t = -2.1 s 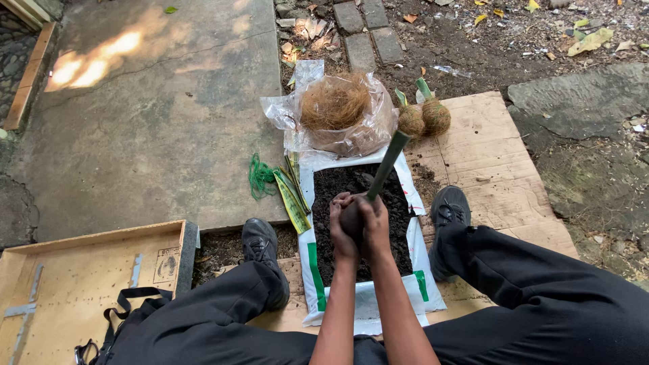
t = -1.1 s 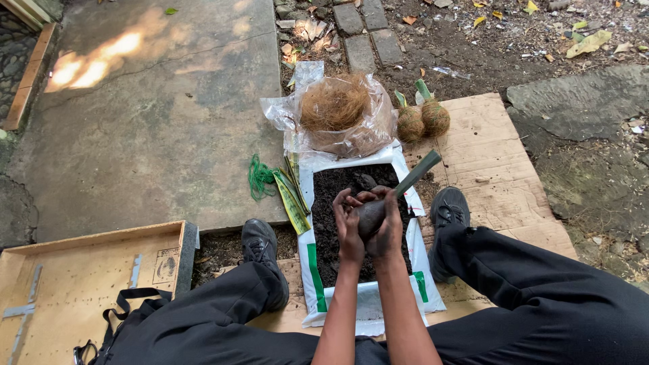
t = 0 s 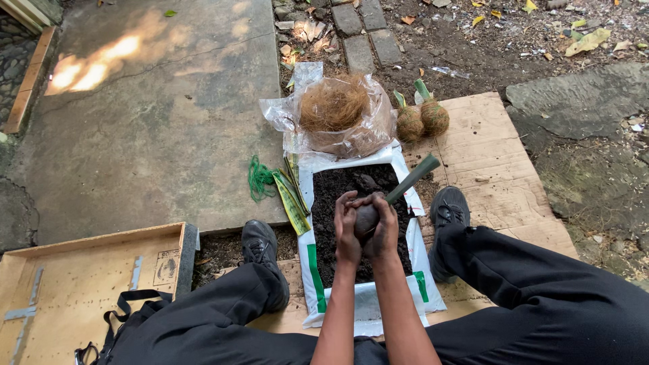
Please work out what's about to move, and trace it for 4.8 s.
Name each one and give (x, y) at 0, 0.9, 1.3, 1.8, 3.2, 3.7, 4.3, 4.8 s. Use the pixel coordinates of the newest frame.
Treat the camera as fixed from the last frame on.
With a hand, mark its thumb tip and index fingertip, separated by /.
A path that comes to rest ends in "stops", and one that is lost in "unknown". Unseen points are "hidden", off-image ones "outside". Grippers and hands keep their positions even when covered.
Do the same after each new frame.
left hand: (353, 211)/(355, 194) (371, 224)/(348, 191) (354, 217)/(354, 195) (349, 215)/(349, 194) (346, 209)/(355, 191) (346, 210)/(347, 190) (346, 210)/(346, 192) (358, 216)/(340, 191)

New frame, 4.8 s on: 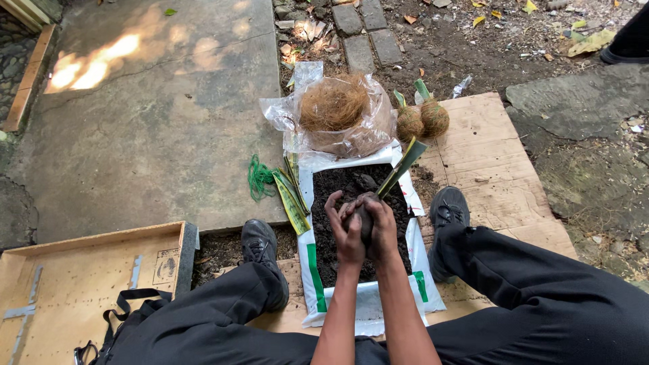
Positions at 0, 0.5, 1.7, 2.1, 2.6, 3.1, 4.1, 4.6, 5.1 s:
left hand: (358, 217)/(340, 192) (368, 219)/(351, 193) (364, 219)/(352, 189) (348, 212)/(348, 189) (353, 214)/(348, 189) (362, 218)/(353, 190) (341, 212)/(350, 190) (349, 212)/(349, 191) (362, 216)/(348, 190)

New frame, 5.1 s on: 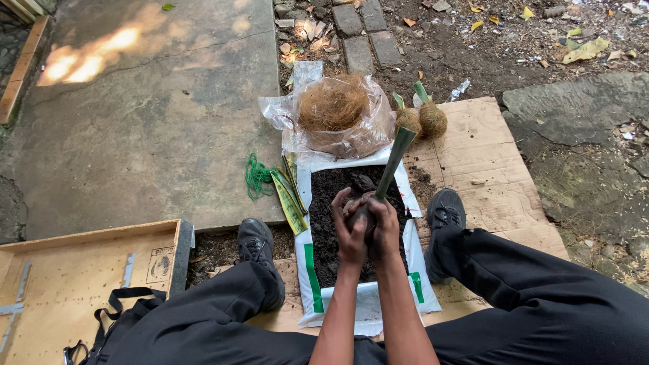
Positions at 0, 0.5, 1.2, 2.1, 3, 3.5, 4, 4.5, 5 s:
left hand: (363, 217)/(349, 191) (369, 221)/(356, 190) (365, 219)/(354, 189) (353, 216)/(353, 190) (361, 213)/(349, 189) (361, 216)/(354, 191) (357, 214)/(352, 192) (346, 214)/(343, 191) (364, 216)/(346, 191)

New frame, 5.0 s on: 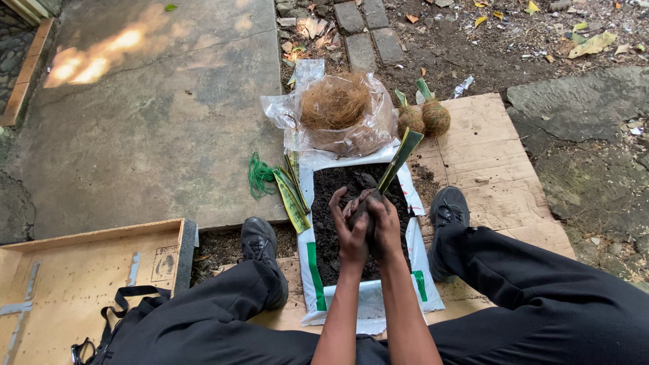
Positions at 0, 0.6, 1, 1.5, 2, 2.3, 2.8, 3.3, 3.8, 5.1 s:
left hand: (365, 216)/(347, 190) (359, 213)/(350, 191) (339, 207)/(350, 194) (360, 214)/(347, 193) (375, 225)/(358, 194) (362, 218)/(354, 193) (372, 220)/(357, 191) (379, 223)/(357, 190) (341, 206)/(346, 187) (346, 212)/(349, 195)
right hand: (370, 199)/(362, 199) (371, 200)/(364, 198) (372, 198)/(363, 188) (370, 199)/(363, 202) (388, 192)/(377, 199) (379, 194)/(366, 197) (391, 195)/(375, 199) (392, 189)/(380, 197) (369, 193)/(364, 191) (363, 209)/(363, 190)

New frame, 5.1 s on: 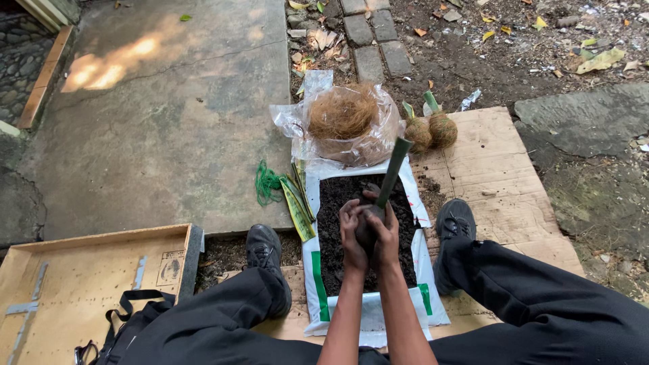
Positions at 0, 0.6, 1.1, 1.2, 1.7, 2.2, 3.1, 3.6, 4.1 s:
left hand: (353, 218)/(355, 201) (357, 217)/(351, 200) (370, 223)/(351, 201) (364, 218)/(351, 200) (374, 223)/(354, 198) (355, 217)/(358, 201) (370, 220)/(361, 196) (357, 214)/(368, 200) (352, 216)/(356, 199)
right hand: (369, 216)/(370, 197) (373, 211)/(364, 201) (374, 207)/(369, 205) (372, 208)/(368, 206) (382, 209)/(374, 206) (377, 209)/(369, 204) (385, 206)/(375, 205) (381, 209)/(376, 203) (371, 214)/(365, 205)

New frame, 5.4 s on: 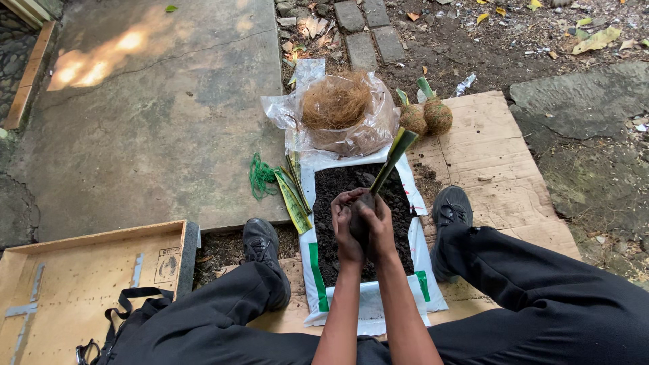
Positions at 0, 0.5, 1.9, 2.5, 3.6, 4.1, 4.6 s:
left hand: (344, 209)/(348, 193) (362, 213)/(351, 196) (357, 212)/(341, 196) (369, 217)/(341, 192) (347, 210)/(348, 193) (358, 213)/(348, 191) (371, 215)/(352, 188)

